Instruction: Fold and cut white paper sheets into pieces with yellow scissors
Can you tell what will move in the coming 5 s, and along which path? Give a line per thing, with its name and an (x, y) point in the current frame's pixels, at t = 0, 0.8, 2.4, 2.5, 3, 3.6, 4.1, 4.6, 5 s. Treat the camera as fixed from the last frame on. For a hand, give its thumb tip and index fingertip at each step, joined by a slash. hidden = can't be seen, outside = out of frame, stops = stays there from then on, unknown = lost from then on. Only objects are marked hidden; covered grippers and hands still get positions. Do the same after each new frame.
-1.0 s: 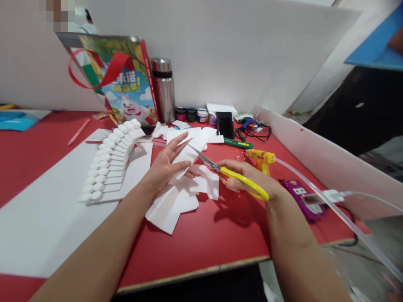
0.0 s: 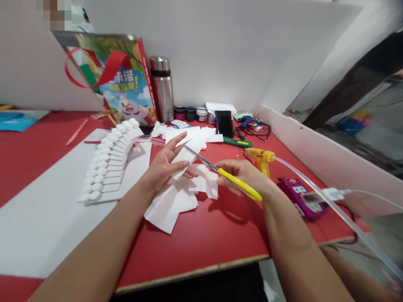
yellow-handled scissors: (227, 174) (237, 158) (227, 184) stops
white paper sheet: hidden hidden (192, 156) (192, 156) (199, 152) (194, 153) (195, 156) (197, 160) (198, 162)
left hand: (194, 163)/(187, 133) (179, 143)/(181, 140) (168, 138)/(165, 146) (168, 142)/(165, 148) (181, 154)/(173, 134) (185, 156)/(183, 149) (184, 156)/(183, 148) (183, 154)/(184, 150) (181, 152)/(174, 156)
right hand: (213, 181)/(212, 174) (221, 156)/(225, 156) (219, 137)/(214, 143) (213, 140)/(210, 137) (216, 151)/(213, 147) (213, 155)/(212, 150) (215, 156)/(214, 150) (216, 153)/(214, 150) (219, 149)/(218, 150)

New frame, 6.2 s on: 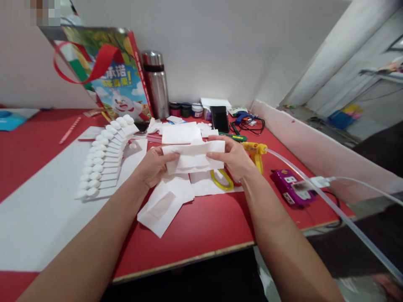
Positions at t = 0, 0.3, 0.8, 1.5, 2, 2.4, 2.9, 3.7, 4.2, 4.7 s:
yellow-handled scissors: (221, 174) (221, 174) (221, 174) (221, 174) (221, 174) (221, 174) (221, 174) (219, 160) (239, 168) (224, 178)
white paper sheet: (194, 156) (194, 155) (196, 155) (199, 159) (196, 176) (196, 159) (200, 162) (187, 148) (188, 146) (190, 149)
left hand: (184, 156)/(180, 150) (183, 150)/(182, 147) (185, 159)/(183, 155) (174, 165)/(181, 164) (190, 179)/(197, 173) (188, 170)/(193, 161) (190, 175)/(198, 164) (183, 153)/(182, 148) (186, 156)/(184, 142) (188, 159)/(187, 142)
right hand: (207, 154)/(209, 138) (205, 152)/(202, 149) (207, 157)/(206, 148) (218, 154)/(220, 154) (211, 162)/(210, 165) (222, 136)/(222, 141) (211, 148)/(212, 138) (220, 165)/(225, 160) (232, 172)/(232, 174) (214, 189)/(216, 179)

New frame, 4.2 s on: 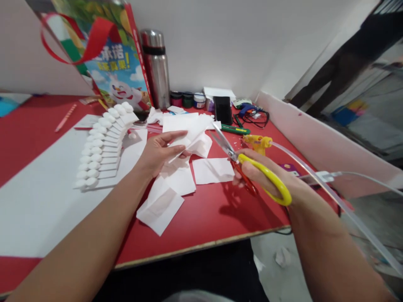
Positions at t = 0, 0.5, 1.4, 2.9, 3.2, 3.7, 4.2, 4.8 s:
yellow-handled scissors: (246, 161) (230, 171) (227, 170) (223, 139) (223, 143) (223, 150) (224, 149) (228, 144)
white paper sheet: (190, 138) (193, 141) (196, 145) hidden hidden hidden hidden hidden
left hand: (189, 148)/(187, 133) (191, 151)/(190, 133) (195, 155)/(194, 135) (165, 132)/(166, 126) (182, 140)/(180, 125) (181, 131)/(175, 127) (179, 128)/(175, 126) (175, 108)/(160, 98)
right hand: (238, 165)/(236, 168) (219, 182)/(219, 172) (210, 178)/(215, 170) (210, 133)/(217, 137) (218, 140)/(224, 141) (218, 148)/(226, 150) (218, 149)/(226, 150) (228, 145)/(230, 144)

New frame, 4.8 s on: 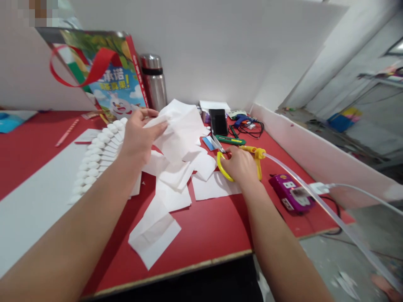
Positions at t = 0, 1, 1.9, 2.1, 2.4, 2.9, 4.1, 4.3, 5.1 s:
yellow-handled scissors: (222, 155) (219, 183) stops
white paper sheet: (178, 131) (193, 148) (193, 155) (194, 154) (196, 165) (192, 164) (195, 167) (196, 167) (189, 159)
left hand: (169, 123)/(156, 114) (173, 147)/(176, 142) (177, 159)/(178, 149) (176, 158)/(178, 150) (175, 160)/(176, 157) (177, 156)/(180, 155) (174, 159)/(174, 156) (166, 152)/(176, 157) (179, 156)/(178, 150)
right hand: (224, 156)/(226, 155) (206, 151)/(208, 145) (212, 157)/(210, 148) (215, 155)/(212, 148) (217, 155)/(216, 151) (214, 151)/(216, 155) (220, 153)/(217, 152) (219, 149)/(216, 155) (206, 155)/(204, 148)

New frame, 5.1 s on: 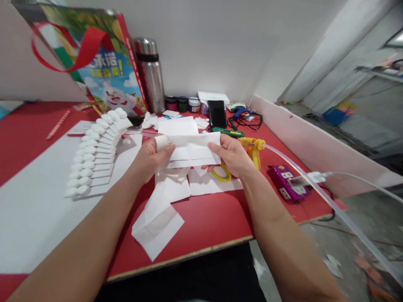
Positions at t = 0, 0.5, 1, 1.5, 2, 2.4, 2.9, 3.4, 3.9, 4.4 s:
yellow-handled scissors: (220, 170) (220, 170) (220, 170) (220, 170) (220, 170) (220, 170) (216, 156) (244, 160) (217, 173) (211, 172)
white paper sheet: (189, 150) (192, 150) (194, 148) (192, 166) (190, 164) (191, 161) (184, 152) (181, 143) (185, 143) (187, 148)
left hand: (179, 146)/(177, 141) (176, 147)/(177, 147) (177, 151)/(176, 146) (174, 152)/(175, 169) (187, 174)/(192, 164) (188, 169)/(192, 158) (183, 156)/(186, 144) (182, 153)/(180, 131) (186, 153)/(183, 130) (188, 156)/(186, 131)
right hand: (207, 145)/(204, 139) (212, 150)/(209, 145) (217, 148)/(214, 142) (222, 155)/(214, 157) (204, 152)/(203, 145) (218, 144)/(218, 142) (223, 167)/(227, 158) (239, 170)/(234, 162) (204, 189)/(211, 177) (197, 187)/(207, 176)

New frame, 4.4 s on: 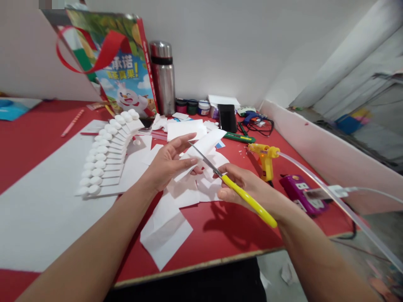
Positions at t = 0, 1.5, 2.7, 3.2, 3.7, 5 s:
yellow-handled scissors: (229, 182) (236, 172) (223, 160) (224, 157) (224, 158) (225, 175)
white paper sheet: (199, 153) (184, 162) hidden hidden hidden hidden
white paper sheet: hidden hidden hidden (196, 130) (197, 130) (193, 91)
left hand: (201, 162)/(198, 136) (195, 155)/(194, 139) (185, 137)/(184, 135) (188, 138)/(184, 140) (193, 139)/(188, 140) (178, 81)/(188, 89)
right hand: (211, 196)/(219, 183) (213, 173)/(220, 173) (218, 158)/(226, 158) (226, 158)/(230, 156) (225, 160)/(229, 158) (228, 137)/(224, 140)

